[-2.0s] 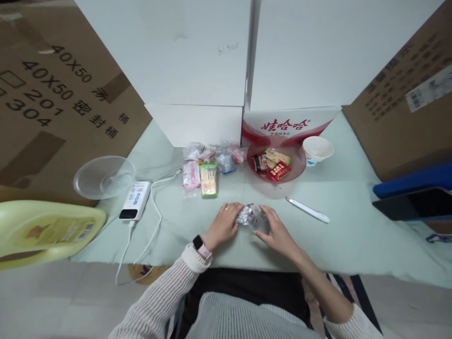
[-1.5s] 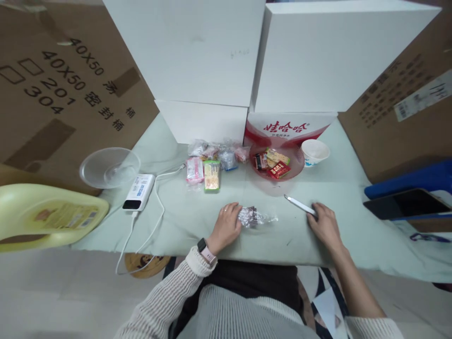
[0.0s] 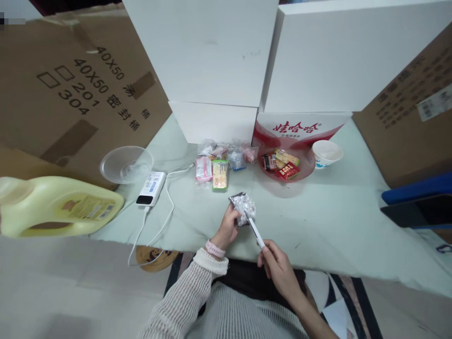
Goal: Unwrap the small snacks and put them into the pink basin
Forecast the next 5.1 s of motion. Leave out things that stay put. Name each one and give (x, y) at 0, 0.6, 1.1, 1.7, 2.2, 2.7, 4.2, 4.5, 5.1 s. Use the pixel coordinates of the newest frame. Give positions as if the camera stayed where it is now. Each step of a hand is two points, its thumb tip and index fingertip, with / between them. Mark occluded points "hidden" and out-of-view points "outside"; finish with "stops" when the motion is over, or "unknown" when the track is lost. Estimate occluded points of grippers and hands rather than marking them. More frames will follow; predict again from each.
white utility knife: (256, 233) (295, 207) (303, 204) stops
dark brown snack packs: (242, 209) (247, 220) (257, 218) (255, 217) (255, 218) (254, 218) (253, 216) (277, 202) (283, 159)
clear plastic wrap: (244, 206) (252, 218) (260, 219) (256, 218) (260, 219) (257, 206) (256, 226) (258, 224) (257, 222)
left hand: (242, 214)/(243, 200) (245, 225)/(251, 207) (251, 222)/(253, 206) (221, 216)/(224, 210) (232, 221)/(237, 220) (236, 199)/(239, 191) (240, 236)/(240, 209) (240, 239)/(239, 210) (209, 230)/(228, 228)
right hand: (261, 246)/(255, 249) (295, 214)/(295, 203) (273, 210)/(275, 217) (293, 221)/(291, 218) (289, 230)/(286, 232) (283, 201)/(281, 201) (259, 225)/(255, 212) (278, 208)/(276, 193) (307, 238)/(287, 229)

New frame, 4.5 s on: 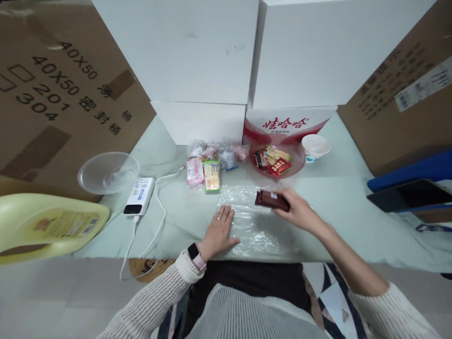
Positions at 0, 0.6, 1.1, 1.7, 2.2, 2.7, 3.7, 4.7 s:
dark brown snack packs: (272, 200) (274, 156) stops
clear plastic wrap: (254, 223) (253, 221) (256, 220) (252, 212) (257, 213) (255, 214) (252, 237) (247, 221)
left hand: (238, 240)/(234, 211) (205, 234)/(224, 230) (221, 239)/(227, 239) (221, 201)/(224, 203) (228, 212)/(232, 200) (243, 228)/(242, 206) (252, 256)/(263, 252) (235, 218)/(232, 211)
right hand: (273, 206)/(270, 191) (303, 232)/(283, 225) (295, 238)/(288, 238) (286, 210)/(286, 200) (286, 212)/(292, 197) (276, 233)/(276, 213) (276, 251)/(268, 243) (261, 216)/(264, 201)

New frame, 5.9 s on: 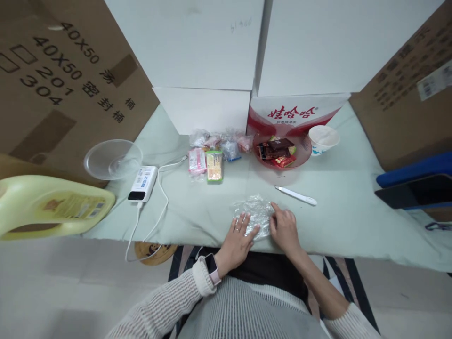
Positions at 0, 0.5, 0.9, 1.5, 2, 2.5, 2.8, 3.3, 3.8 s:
clear plastic wrap: (254, 217) (254, 219) (257, 216) (257, 210) (255, 211) (257, 210) (255, 210) (261, 206) (256, 215)
left hand: (253, 243)/(261, 227) (247, 249)/(256, 228) (247, 245)/(253, 231) (241, 213)/(244, 214) (240, 205)/(236, 191) (255, 225)/(255, 206) (256, 228)/(253, 205) (249, 213)/(255, 210) (252, 209)/(250, 215)
right hand: (273, 218)/(269, 203) (264, 244)/(260, 221) (272, 235)/(267, 235) (274, 214)/(271, 213) (273, 212)/(267, 203) (269, 213)/(266, 201) (260, 229)/(258, 209) (273, 207)/(271, 198) (258, 212)/(260, 214)

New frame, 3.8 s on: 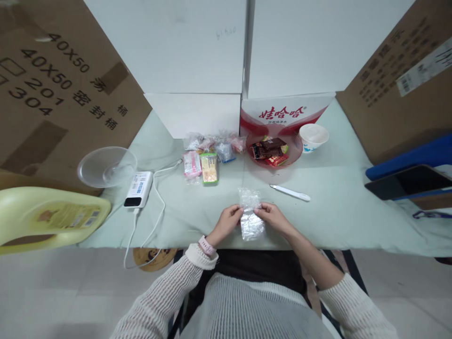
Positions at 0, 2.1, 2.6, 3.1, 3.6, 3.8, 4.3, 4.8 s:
clear plastic wrap: (251, 214) (302, 133) (311, 133) stops
green-edged cracker packs: (209, 169) (209, 169) (212, 168) (240, 207) (240, 213) (248, 208) (244, 208) (244, 208)
clear plastic wrap: (209, 169) (209, 169) (212, 167) (247, 208) (240, 221) (255, 210) (253, 221) (246, 219)
left hand: (247, 208)/(245, 214) (222, 196)/(227, 192) (218, 178)/(208, 159) (243, 204)/(244, 197) (241, 214)/(248, 199) (242, 222)/(247, 203) (224, 240)/(231, 240) (220, 211)/(224, 202)
right hand: (252, 210)/(255, 213) (301, 129)/(303, 140) (262, 196)/(259, 200) (251, 200)/(252, 195) (264, 203)/(266, 206) (270, 201)/(269, 191) (284, 229)/(281, 232) (268, 197)/(256, 189)

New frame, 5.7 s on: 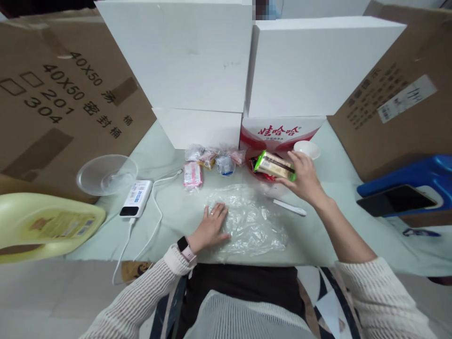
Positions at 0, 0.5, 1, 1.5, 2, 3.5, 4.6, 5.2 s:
clear plastic wrap: (247, 222) (246, 224) (247, 218) (243, 217) (241, 215) (234, 215) (237, 230) (243, 229)
left hand: (227, 235)/(230, 211) (210, 248)/(226, 245) (219, 229)/(225, 239) (208, 208)/(216, 222) (209, 205)/(212, 205) (256, 245)/(260, 228) (225, 228)/(213, 214) (242, 252)/(242, 227)
right hand: (280, 177)/(285, 155) (295, 245)/(280, 237) (305, 227)/(293, 232) (276, 208)/(276, 201) (275, 207)/(276, 197) (270, 244)/(265, 244) (254, 227)/(254, 213) (255, 250)/(250, 229)

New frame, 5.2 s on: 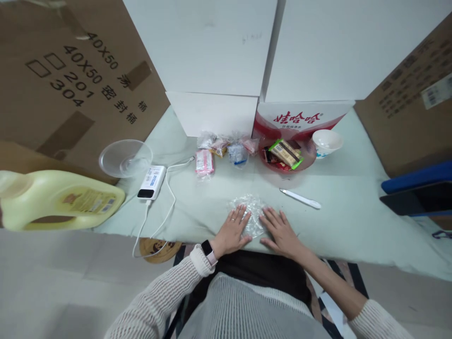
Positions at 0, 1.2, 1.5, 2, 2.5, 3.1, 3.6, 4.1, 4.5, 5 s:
clear plastic wrap: (252, 216) (255, 211) (254, 211) (257, 212) (259, 214) (260, 217) (300, 172) (319, 136) (326, 139) (326, 139)
blue snack in clear wrap: (238, 154) (238, 154) (238, 154) (238, 154) (238, 154) (238, 154) (238, 154) (238, 154) (238, 154) (242, 179)
left hand: (250, 237)/(251, 214) (240, 211)/(237, 197) (238, 211)/(235, 199) (239, 216)/(246, 208) (250, 216)/(254, 216) (251, 215)/(254, 212) (248, 205)/(253, 196) (243, 202)/(249, 201) (237, 173)/(235, 163) unknown
right hand: (263, 237)/(259, 216) (270, 215)/(272, 223) (268, 218)/(270, 221) (272, 217)/(271, 207) (269, 214)/(268, 205) (264, 216)/(261, 214) (309, 172)/(309, 168) (314, 136)/(316, 144) (245, 170)/(245, 159) (253, 209)/(248, 211)

